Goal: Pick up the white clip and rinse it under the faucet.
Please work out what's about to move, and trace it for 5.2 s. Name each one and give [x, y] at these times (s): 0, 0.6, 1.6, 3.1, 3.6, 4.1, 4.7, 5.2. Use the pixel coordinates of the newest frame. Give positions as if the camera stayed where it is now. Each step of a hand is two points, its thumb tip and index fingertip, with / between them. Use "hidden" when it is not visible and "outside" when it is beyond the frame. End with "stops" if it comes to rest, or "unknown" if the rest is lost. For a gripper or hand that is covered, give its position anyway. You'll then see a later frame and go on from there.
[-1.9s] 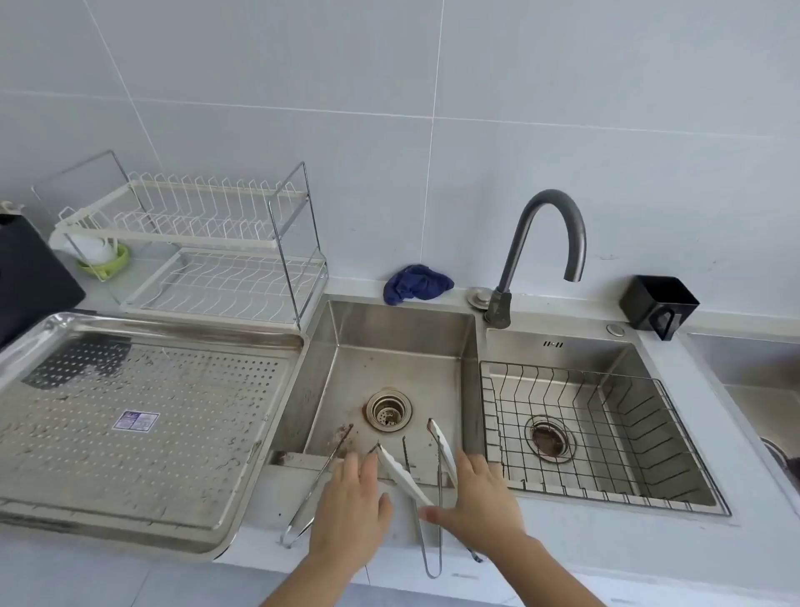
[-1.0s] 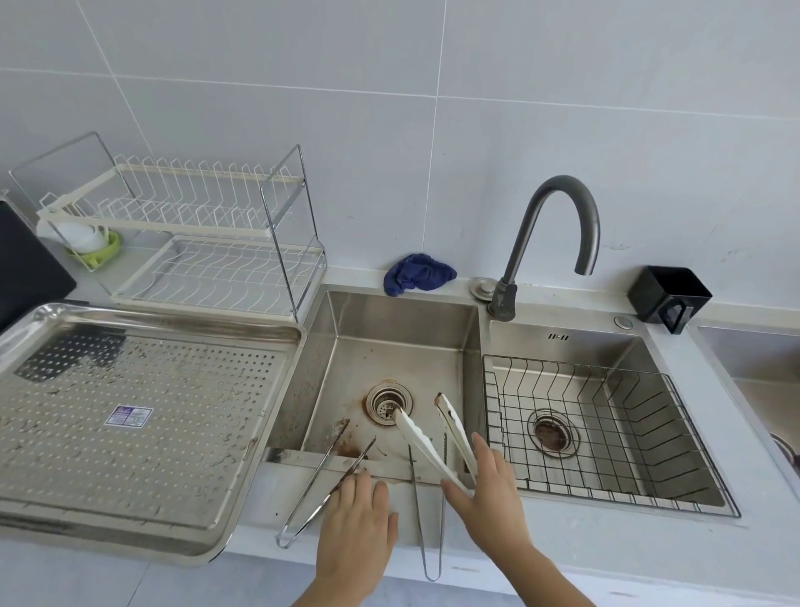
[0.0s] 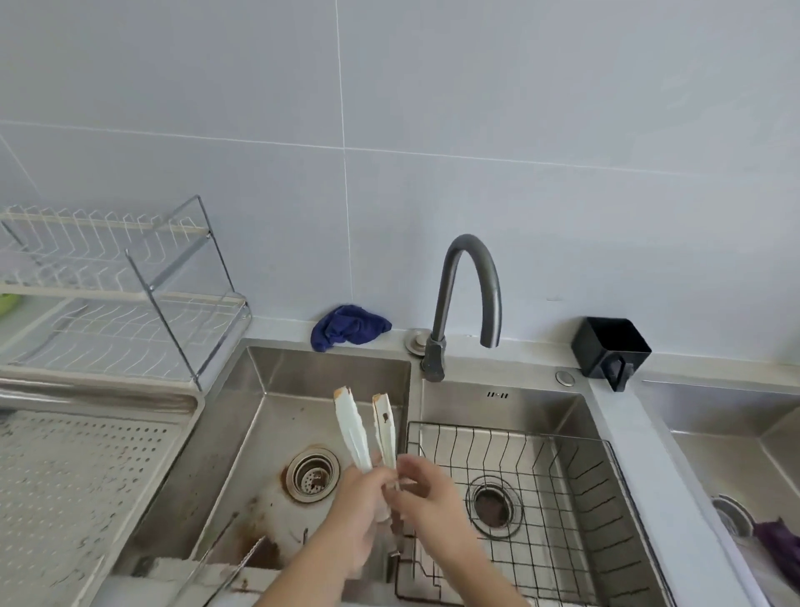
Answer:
white-tipped tongs: [375, 457] [373, 429] [370, 432] [396, 454] [433, 448] [426, 454] [428, 448] [430, 446]
left hand: [401, 485]/[406, 458] [390, 449]/[393, 424] [384, 455]/[388, 428] [409, 477]/[410, 453] [440, 482]/[440, 480] [436, 474]/[438, 469] [431, 450]/[434, 467] [434, 451]/[441, 454]
right hand: [393, 492]/[390, 468] [445, 342]/[443, 347] [444, 350]/[439, 356] [450, 402]/[434, 411] [455, 442]/[448, 435] [441, 447]/[444, 432] [461, 439]/[462, 416] [465, 411]/[462, 409]

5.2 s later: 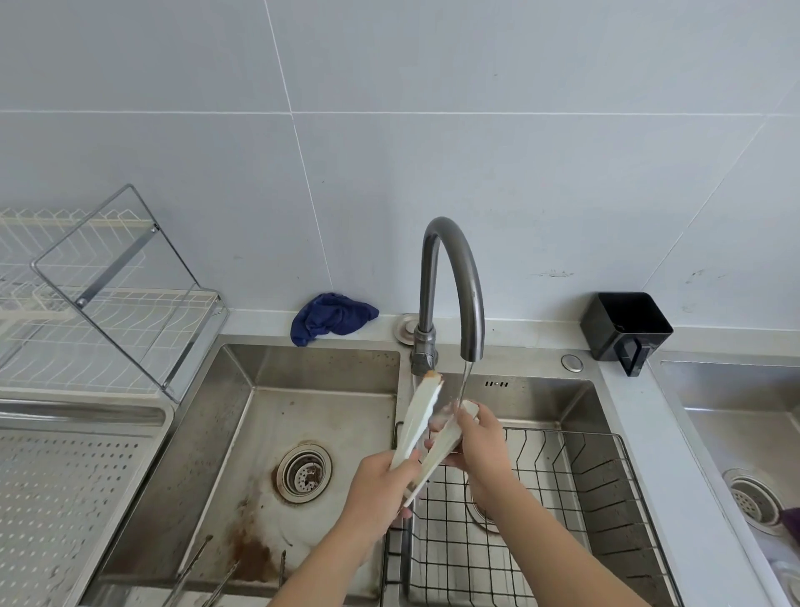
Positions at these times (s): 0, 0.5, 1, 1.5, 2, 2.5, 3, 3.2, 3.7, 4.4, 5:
white-tipped tongs: [415, 457] [419, 439] [421, 436] [417, 451] [394, 463] [377, 454] [380, 451] [387, 456] [395, 454] [414, 446] [451, 433]
left hand: [417, 466]/[426, 467] [424, 452]/[429, 442] [423, 453]/[428, 447] [419, 480]/[428, 469] [390, 478]/[397, 474] [361, 466]/[367, 467] [381, 466]/[387, 463] [395, 477]/[398, 475] [402, 475]/[408, 476] [409, 438]/[419, 469] [445, 424]/[458, 445]
right hand: [455, 414]/[452, 410] [430, 435]/[441, 410] [438, 422]/[437, 420] [482, 380]/[441, 393] [456, 398]/[441, 401] [450, 421]/[434, 431] [450, 391]/[434, 403] [459, 385]/[446, 408] [450, 380]/[431, 396] [432, 396]/[434, 390] [452, 391]/[446, 389]

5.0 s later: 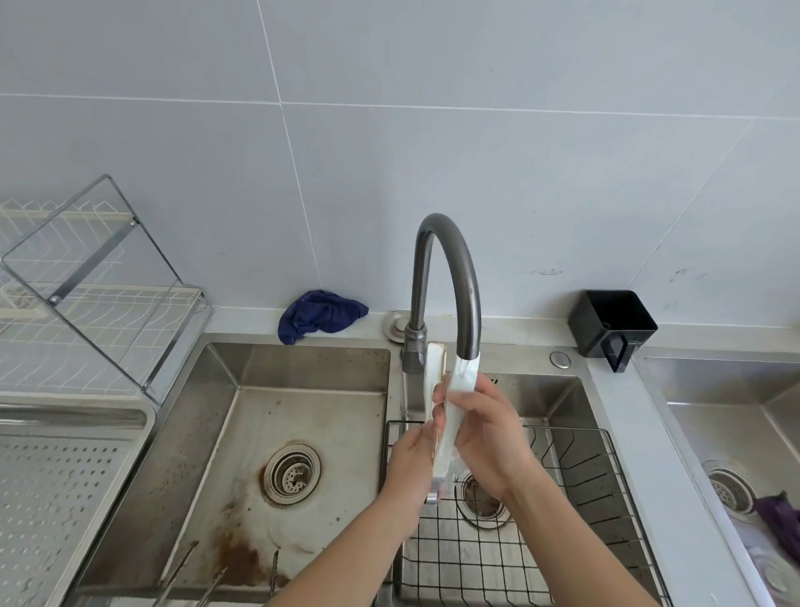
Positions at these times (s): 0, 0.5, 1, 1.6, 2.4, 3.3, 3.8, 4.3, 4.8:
white-tipped tongs: [444, 432] [448, 427] [435, 439] [410, 449] [388, 441] [388, 443] [386, 446] [396, 466] [402, 462]
left hand: [438, 423]/[450, 443] [430, 410]/[461, 439] [445, 434]/[448, 445] [399, 480]/[410, 469] [382, 467]/[384, 473] [377, 462]/[378, 465] [385, 474]/[387, 466] [401, 495]/[405, 486] [414, 484]/[416, 480]
right hand: [446, 390]/[440, 388] [444, 378]/[435, 368] [476, 414]/[477, 426] [458, 397]/[440, 410] [436, 415]/[424, 411] [415, 445]/[423, 427] [448, 400]/[431, 403] [450, 374]/[438, 402] [450, 374]/[428, 390]

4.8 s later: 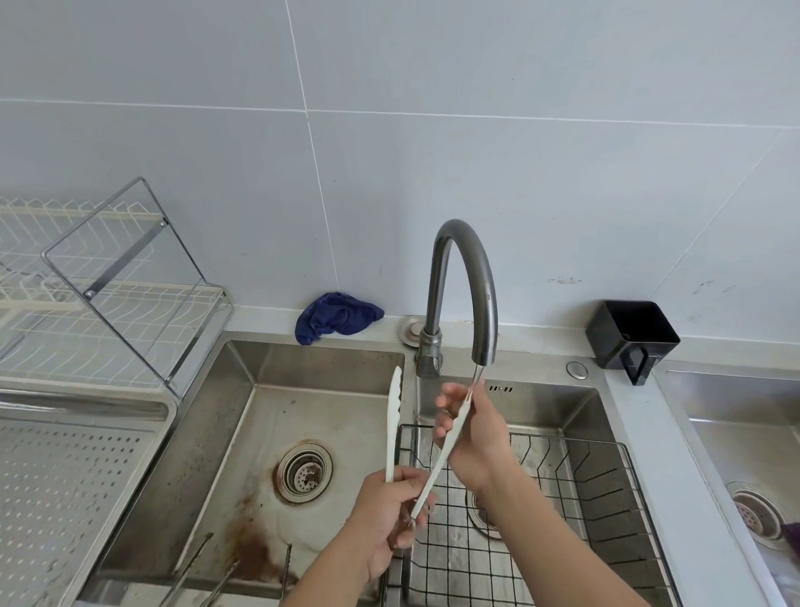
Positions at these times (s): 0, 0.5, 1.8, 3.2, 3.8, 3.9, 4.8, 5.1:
white-tipped tongs: [414, 466] [413, 443] [395, 445] [439, 425] [427, 431] [433, 436] [456, 456] [428, 458]
left hand: [425, 489]/[428, 484] [409, 466]/[419, 457] [381, 456]/[385, 464] [428, 444]/[436, 439] [437, 434]/[443, 445] [437, 426]/[446, 447] [440, 433]/[481, 481] [450, 474]/[448, 478]
right hand: [465, 379]/[442, 395] [455, 404]/[443, 403] [460, 412]/[440, 412] [475, 407]/[471, 403] [441, 420]/[447, 410] [444, 407]/[450, 415] [463, 435]/[458, 435] [446, 437]/[449, 424]

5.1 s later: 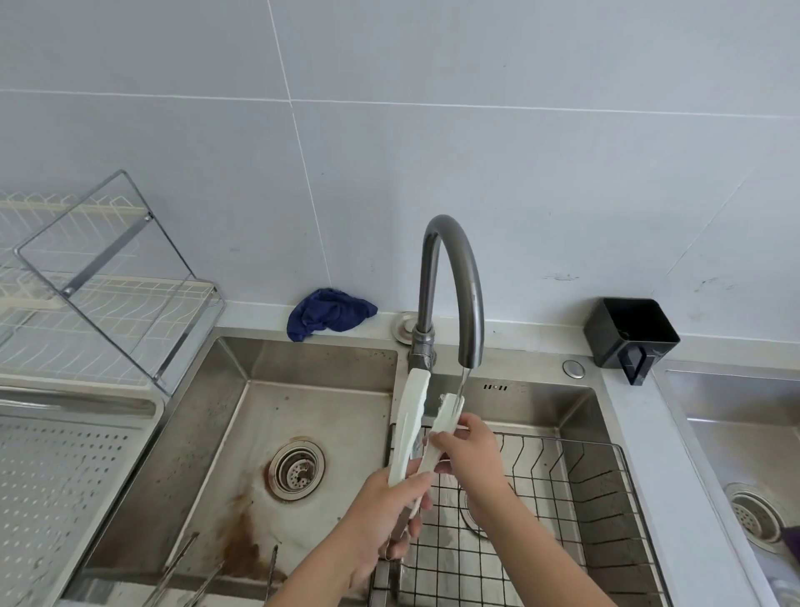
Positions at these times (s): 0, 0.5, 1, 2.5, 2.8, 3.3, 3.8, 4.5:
white-tipped tongs: [416, 459] [414, 454] [414, 443] [460, 458] [454, 471] [456, 491] [462, 467] [464, 464]
left hand: [437, 477]/[436, 480] [418, 492]/[424, 493] [415, 484]/[422, 479] [473, 454]/[477, 478] [442, 436]/[473, 459] [460, 429]/[468, 449] [449, 406]/[468, 414] [456, 392]/[470, 390]
right hand: [436, 438]/[440, 425] [445, 427]/[449, 409] [439, 443]/[440, 416] [435, 396]/[455, 378] [434, 397]/[445, 378] [434, 450]/[437, 408] [463, 452]/[443, 468] [477, 466]/[463, 487]

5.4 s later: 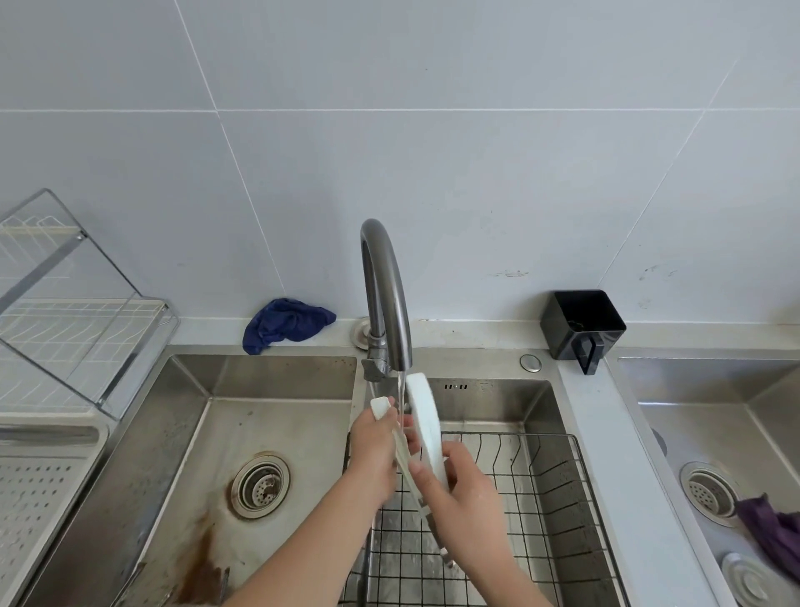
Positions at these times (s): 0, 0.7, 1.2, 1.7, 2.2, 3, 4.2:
white-tipped tongs: [422, 463] [408, 453] [359, 415] [387, 421] [447, 445] [491, 533] [504, 526]
left hand: [394, 416]/[399, 409] [385, 417]/[389, 400] [326, 389]/[318, 395] [355, 394]/[360, 397] [390, 522]/[375, 467] [383, 541]/[370, 490] [387, 532]/[375, 483]
right hand: [412, 461]/[424, 459] [401, 444]/[394, 443] [354, 399]/[371, 378] [387, 460]/[409, 386] [446, 485]/[477, 416] [480, 559]/[511, 498] [480, 566]/[491, 534]

